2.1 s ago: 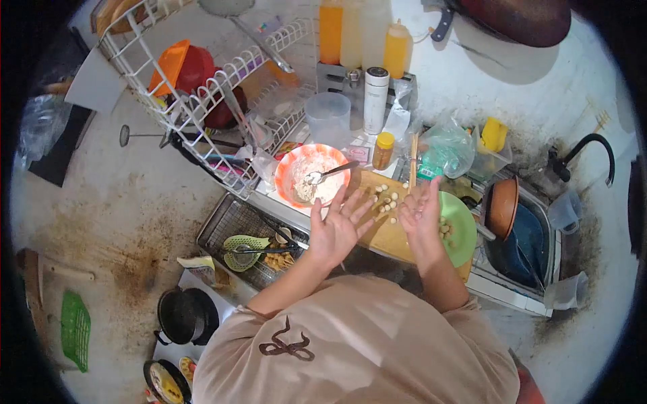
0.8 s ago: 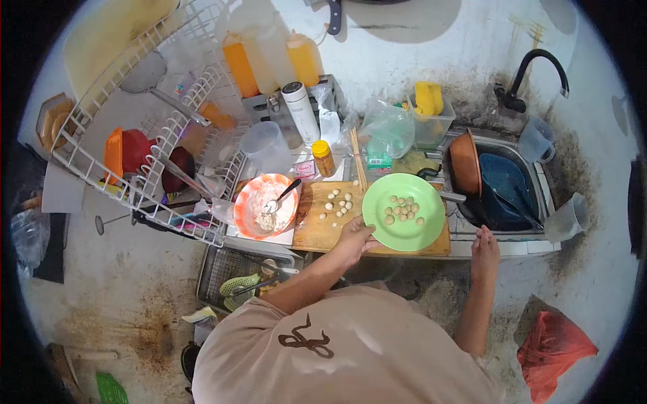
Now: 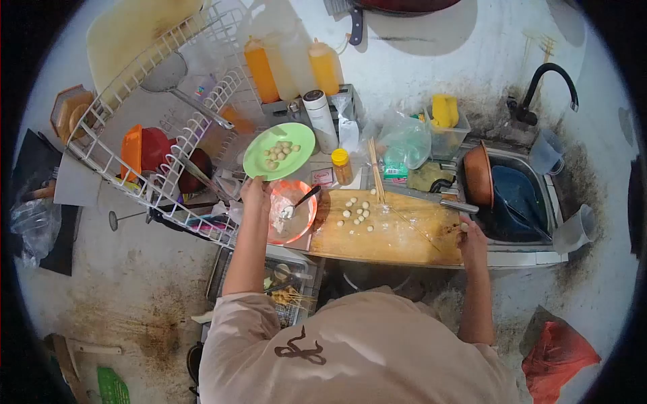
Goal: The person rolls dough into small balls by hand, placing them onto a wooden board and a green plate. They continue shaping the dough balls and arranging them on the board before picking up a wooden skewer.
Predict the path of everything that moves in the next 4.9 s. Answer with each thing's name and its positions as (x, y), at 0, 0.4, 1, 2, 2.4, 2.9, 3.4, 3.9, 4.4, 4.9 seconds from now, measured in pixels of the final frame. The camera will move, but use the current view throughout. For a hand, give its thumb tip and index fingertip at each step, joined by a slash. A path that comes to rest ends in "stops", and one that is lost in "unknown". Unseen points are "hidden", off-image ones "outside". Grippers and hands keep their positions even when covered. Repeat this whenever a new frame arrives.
left hand: (262, 174)/(263, 169) (256, 165)/(260, 161) (260, 203)/(247, 193) (285, 239)/(275, 228) (287, 238)/(280, 228) (293, 239)/(286, 230) (293, 241)/(287, 234) stops
right hand: (468, 222)/(461, 217) (452, 228)/(452, 221) (420, 238)/(419, 228) (372, 225)/(369, 197) (389, 223)/(388, 196) (390, 222)/(390, 193) (384, 223)/(381, 195) (379, 226)/(380, 198) stops

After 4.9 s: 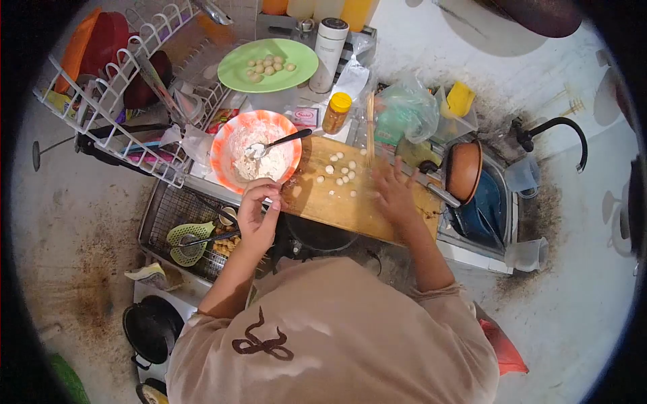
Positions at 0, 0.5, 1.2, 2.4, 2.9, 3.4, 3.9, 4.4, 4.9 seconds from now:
small white dough ball: hidden (385, 199) hidden (361, 198) (354, 189) hidden hidden hidden hidden
left hand: (277, 201)/(275, 193) (274, 200)/(272, 192) (291, 205)/(290, 197) (360, 205)/(373, 191) (337, 198)/(334, 164) (257, 201)/(300, 176) (273, 209)/(332, 188) (280, 221)/(325, 206) (264, 223)/(313, 211)
right hand: (367, 196)/(372, 165) (412, 201)/(417, 180) (387, 210)/(384, 201) (376, 196)/(362, 201) (353, 193)/(347, 197) (310, 229)/(298, 203) (308, 228)/(295, 205) (392, 181)/(392, 163) (371, 201)/(379, 172)

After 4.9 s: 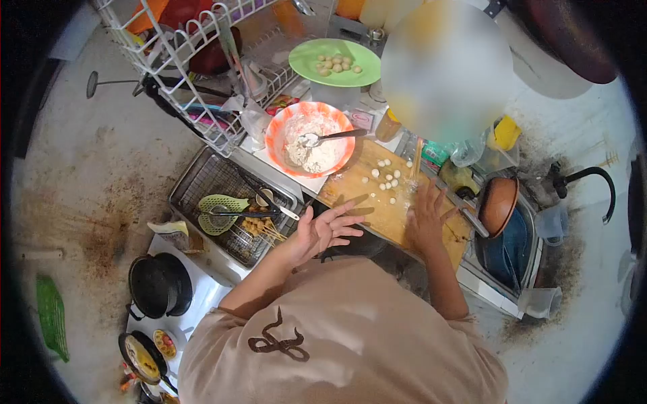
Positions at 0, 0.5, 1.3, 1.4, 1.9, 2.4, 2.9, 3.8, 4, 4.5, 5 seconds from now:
small white dough ball: hidden hidden hidden hidden hidden hidden (428, 212) (384, 174) (381, 171) hidden hidden
left hand: (308, 202)/(354, 205) (313, 195)/(361, 201) (310, 192)/(358, 198) (311, 192)/(360, 198) (302, 201)/(353, 203) (298, 212)/(348, 206) (326, 204)/(370, 205) (293, 208)/(343, 202) (270, 213)/(321, 201) (239, 210)/(288, 191) (287, 164)/(283, 135)
right hand: (408, 211)/(421, 186) (406, 218)/(417, 191) (400, 206)/(409, 176) (400, 213)/(411, 185) (403, 215)/(414, 187) (406, 215)/(417, 185) (446, 180)/(459, 162) (384, 180)/(384, 170) (392, 169)/(393, 162) (306, 159)/(290, 146) (299, 151)/(301, 150)

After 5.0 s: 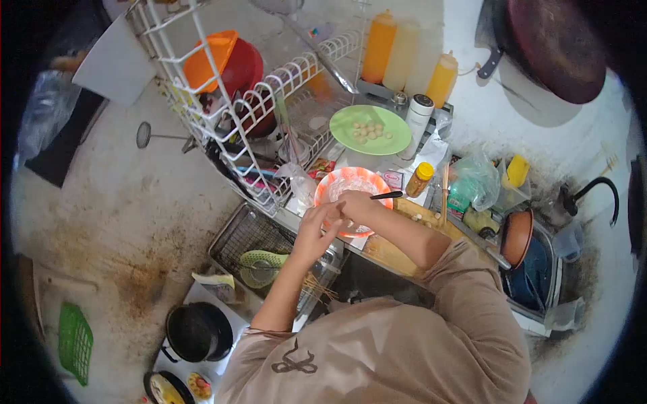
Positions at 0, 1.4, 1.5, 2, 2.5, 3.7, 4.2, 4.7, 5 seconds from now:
small white dough ball: hidden (354, 199) (356, 199) (357, 198) (364, 190) hidden hidden hidden hidden
left hand: (339, 226)/(335, 201) (346, 210)/(345, 193) (353, 209)/(348, 190) (349, 206)/(348, 197) (342, 170)/(350, 166) (327, 175)/(357, 168) (319, 183)/(347, 159) (333, 185)/(354, 170) (365, 197)/(394, 188)
right hand: (343, 212)/(344, 211) (359, 198)/(356, 195) (359, 196)/(359, 193) (371, 182)/(367, 186) (364, 190)/(361, 192) (346, 183)/(340, 164) (346, 193)/(346, 179) (346, 208)/(348, 175) (372, 219)/(366, 207)

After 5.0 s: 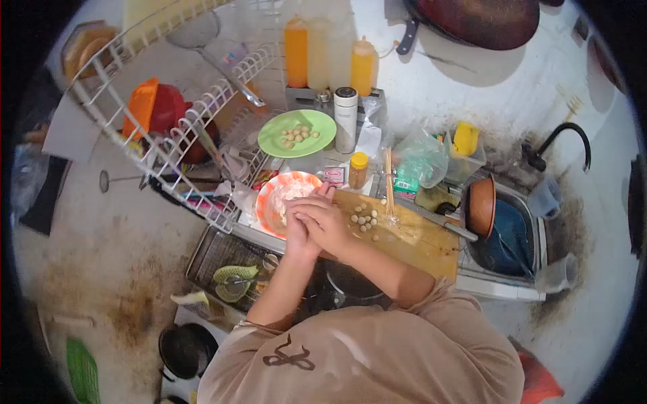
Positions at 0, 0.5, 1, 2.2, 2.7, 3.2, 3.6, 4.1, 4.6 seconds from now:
left hand: (290, 198)/(318, 185) (381, 227)/(410, 214) (399, 258)/(438, 233) (321, 266)/(312, 230) (297, 273)/(303, 236) (287, 279)/(297, 243) unknown
right hand: (300, 218)/(292, 207) (411, 285)/(418, 243) (415, 314)/(404, 270) (389, 258)/(387, 228) (381, 266)/(380, 236) (385, 263)/(384, 235) (380, 253)/(378, 227) (384, 256)/(381, 231) (392, 254)/(392, 229)

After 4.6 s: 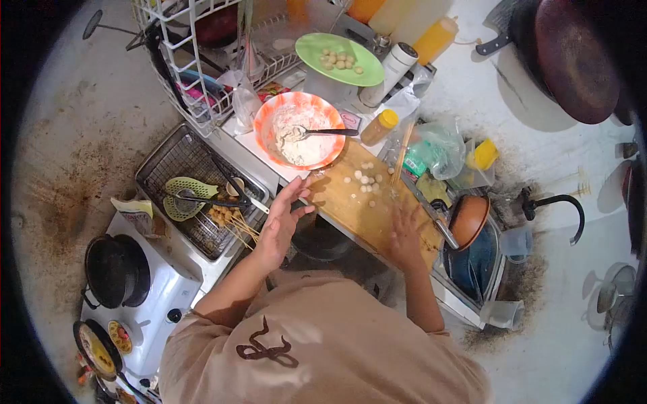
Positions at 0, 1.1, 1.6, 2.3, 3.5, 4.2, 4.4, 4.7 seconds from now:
small white dough ball: hidden hidden (401, 225) (399, 226) (401, 243) hidden hidden hidden
left hand: (275, 220)/(299, 177) (281, 224)/(304, 186) (292, 223)/(317, 185) (289, 221)/(314, 184) (379, 201)/(402, 205) (369, 231)/(402, 224) (358, 226)/(393, 206) (371, 215)/(422, 203)
right hand: (387, 229)/(395, 203) (393, 215)/(404, 189) (407, 196)/(418, 176) (403, 232)/(400, 225) (415, 251)/(416, 226) (406, 267)/(403, 251) (396, 275)/(407, 230) (376, 300)/(380, 261)

